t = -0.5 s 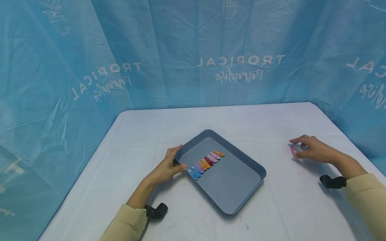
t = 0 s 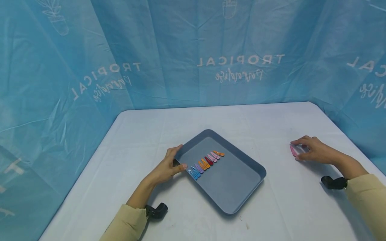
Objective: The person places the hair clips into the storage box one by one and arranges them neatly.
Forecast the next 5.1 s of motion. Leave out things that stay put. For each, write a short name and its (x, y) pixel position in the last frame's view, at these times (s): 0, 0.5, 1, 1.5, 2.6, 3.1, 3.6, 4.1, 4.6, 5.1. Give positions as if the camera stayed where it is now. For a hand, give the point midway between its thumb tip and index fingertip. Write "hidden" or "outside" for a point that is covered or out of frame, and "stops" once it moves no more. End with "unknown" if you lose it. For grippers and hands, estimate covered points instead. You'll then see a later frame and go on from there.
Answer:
pink hair clip: (294, 151) (294, 151) (293, 151) (295, 152) (271, 142) (252, 140) (237, 141) (228, 144) (224, 148) (223, 150)
right hand: (286, 151) (285, 151) (285, 151) (286, 152) (265, 142) (246, 140) (232, 141) (223, 143) (218, 148) (217, 149)

